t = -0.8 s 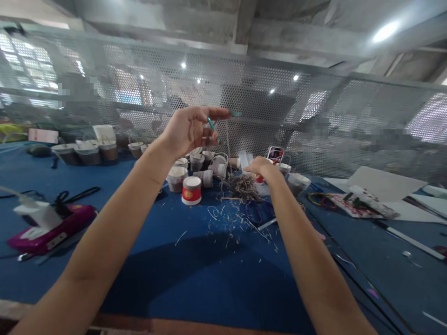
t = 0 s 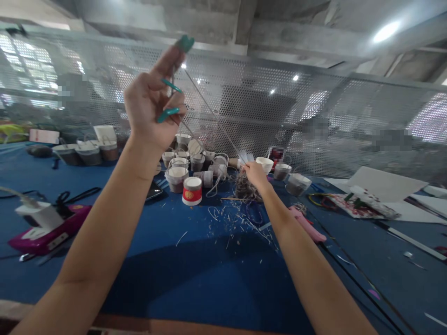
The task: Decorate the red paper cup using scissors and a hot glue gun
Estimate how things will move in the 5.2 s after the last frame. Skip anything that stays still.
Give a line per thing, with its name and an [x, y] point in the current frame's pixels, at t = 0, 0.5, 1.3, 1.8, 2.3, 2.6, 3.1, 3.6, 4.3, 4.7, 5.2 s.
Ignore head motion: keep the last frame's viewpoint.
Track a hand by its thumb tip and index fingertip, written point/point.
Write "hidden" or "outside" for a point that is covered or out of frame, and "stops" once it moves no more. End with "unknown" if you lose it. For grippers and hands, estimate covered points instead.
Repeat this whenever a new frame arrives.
tangled bundle of twine: [244, 185] [245, 183] [235, 188] [237, 185] [238, 186] [239, 179] [243, 182] [248, 179] [240, 166] [239, 165] [241, 156]
long loose strand of twine: [203, 100] [203, 148] [203, 214] [203, 214] [202, 209] [201, 205] [197, 191] [193, 200] [195, 214] stops
left hand: [169, 86]/[190, 46] [201, 133]/[206, 142] [237, 153]/[233, 163] [237, 156]/[232, 160] [221, 133]/[227, 125] [215, 118]/[221, 105] [203, 98]/[211, 76] [202, 110]/[219, 96] [236, 170]/[227, 164] [236, 171]/[231, 171] [231, 151]/[229, 149]
right hand: [244, 166]/[242, 172] [252, 159]/[248, 164] [232, 161]/[232, 166] [233, 160]/[234, 164] [238, 160]/[240, 167] [240, 161]/[241, 164] [243, 167]/[245, 167] [250, 160]/[249, 163] [240, 151]/[240, 156] [235, 157]/[236, 160] [238, 152]/[243, 148]

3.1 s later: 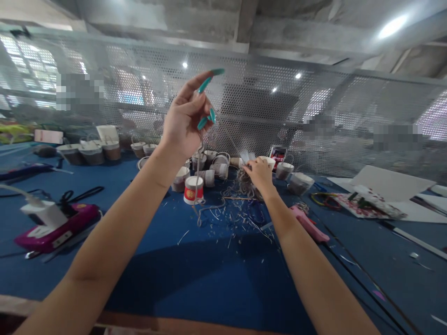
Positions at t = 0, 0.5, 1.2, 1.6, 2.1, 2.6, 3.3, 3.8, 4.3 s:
tangled bundle of twine: [245, 181] [249, 179] [242, 165] [240, 164] [243, 155] [251, 150] [252, 169] [250, 160] [253, 144]
long loose strand of twine: [198, 191] [194, 200] [197, 213] [196, 212] [197, 212] [198, 209] [204, 211] [190, 209] [193, 213]
left hand: [204, 97]/[212, 74] [203, 109]/[220, 95] [237, 169]/[229, 163] [237, 170]/[233, 170] [233, 150]/[230, 148] [236, 147]/[232, 147] [238, 115]/[237, 122] [219, 154]/[211, 154] [226, 181]/[218, 178]
right hand: [244, 167]/[247, 167] [251, 159]/[251, 163] [241, 150]/[242, 155] [237, 156]/[238, 159] [240, 151]/[244, 147] [247, 149]/[247, 143] [248, 164]/[249, 159] [250, 154]/[251, 149] [256, 135]/[259, 134]

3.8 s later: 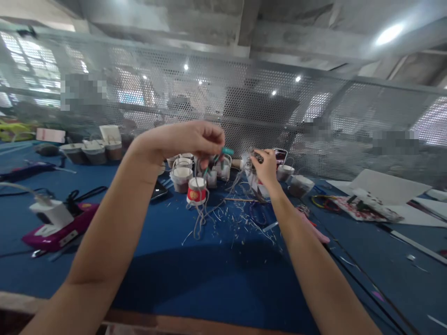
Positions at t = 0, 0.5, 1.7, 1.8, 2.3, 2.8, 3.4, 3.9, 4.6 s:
tangled bundle of twine: [254, 162] [258, 147] [251, 188] stops
left hand: [228, 157]/[220, 157] [230, 182]/[223, 179] [231, 164]/[230, 166] [233, 163]/[232, 166] [229, 155]/[237, 156] [231, 158]/[235, 155] [231, 156]/[233, 156] unknown
right hand: [253, 156]/[254, 151] [260, 138]/[263, 137] [260, 143]/[260, 149] [258, 141]/[260, 146] [239, 155]/[245, 156] [238, 155]/[245, 155] [238, 155]/[238, 153] [239, 157]/[239, 155] [237, 159]/[241, 158]

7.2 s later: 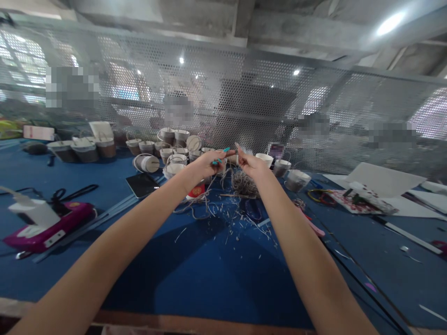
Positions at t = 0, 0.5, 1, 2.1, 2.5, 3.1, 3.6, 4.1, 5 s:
left hand: [228, 154]/[235, 148] [228, 155]/[234, 148] [224, 154]/[231, 148] [222, 151]/[222, 154] [223, 152]/[224, 154] [223, 152]/[225, 154] [222, 154]/[224, 155] [223, 152]/[224, 155] [222, 146]/[223, 151]
right hand: [236, 147]/[234, 145] [234, 150]/[233, 142] [234, 149]/[234, 145] [227, 147]/[225, 152] [230, 149]/[227, 150] [228, 150]/[230, 154] [229, 152]/[232, 157] [228, 152]/[232, 157] [220, 166]/[223, 172]

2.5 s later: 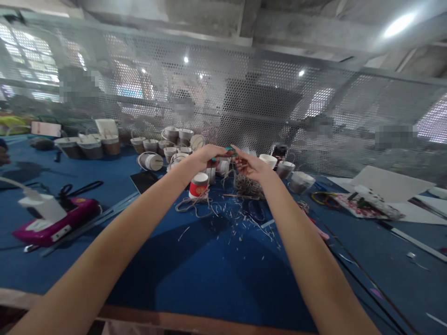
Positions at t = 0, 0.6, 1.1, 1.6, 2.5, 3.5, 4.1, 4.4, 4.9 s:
tangled bundle of twine: [248, 185] [248, 185] [248, 185] [248, 185] [248, 185] [251, 185] [246, 158] [247, 154] [248, 161]
long loose strand of twine: [196, 202] [196, 202] [196, 203] [196, 202] [197, 201] [180, 197] [180, 220] stops
left hand: [228, 152]/[229, 154] [228, 152]/[229, 154] [227, 153]/[229, 155] [228, 152]/[229, 155] [227, 146]/[228, 151] [104, 40]/[147, 10] [240, 166]/[233, 164] [247, 158]/[240, 169] [230, 125]/[230, 136]
right hand: [235, 150]/[231, 150] [233, 150]/[235, 154] [233, 152]/[237, 157] [233, 152]/[236, 157] [224, 166]/[227, 172] [247, 170]/[249, 174] [245, 149]/[246, 154] [246, 148]/[244, 151] [247, 154]/[247, 157]

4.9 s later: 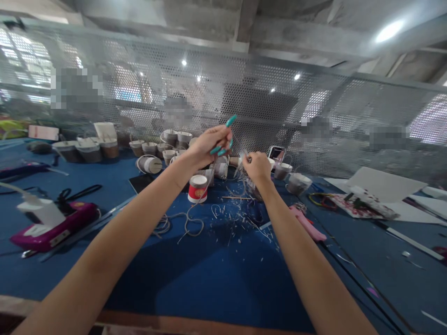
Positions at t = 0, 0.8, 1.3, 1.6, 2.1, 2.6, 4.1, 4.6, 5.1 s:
tangled bundle of twine: [247, 164] [252, 183] [246, 158] [245, 155] [243, 162] [242, 164] [245, 162] [236, 168] [236, 168]
long loose strand of twine: [180, 223] [165, 226] [175, 232] [177, 233] [176, 232] [176, 232] [171, 229] [172, 229] [176, 236]
left hand: [228, 129]/[229, 140] [194, 100]/[199, 118] [239, 169]/[235, 167] [246, 164]/[240, 173] [234, 141]/[234, 152] [236, 138]/[235, 151] [223, 154]/[220, 163] [223, 158]/[220, 165] [228, 218]/[224, 228]
right hand: [245, 156]/[245, 159] [249, 172]/[249, 174] [244, 152]/[245, 154] [244, 152]/[244, 152] [241, 157]/[242, 158] [239, 162]/[240, 162] [240, 150]/[247, 154] [251, 160]/[246, 175] unknown

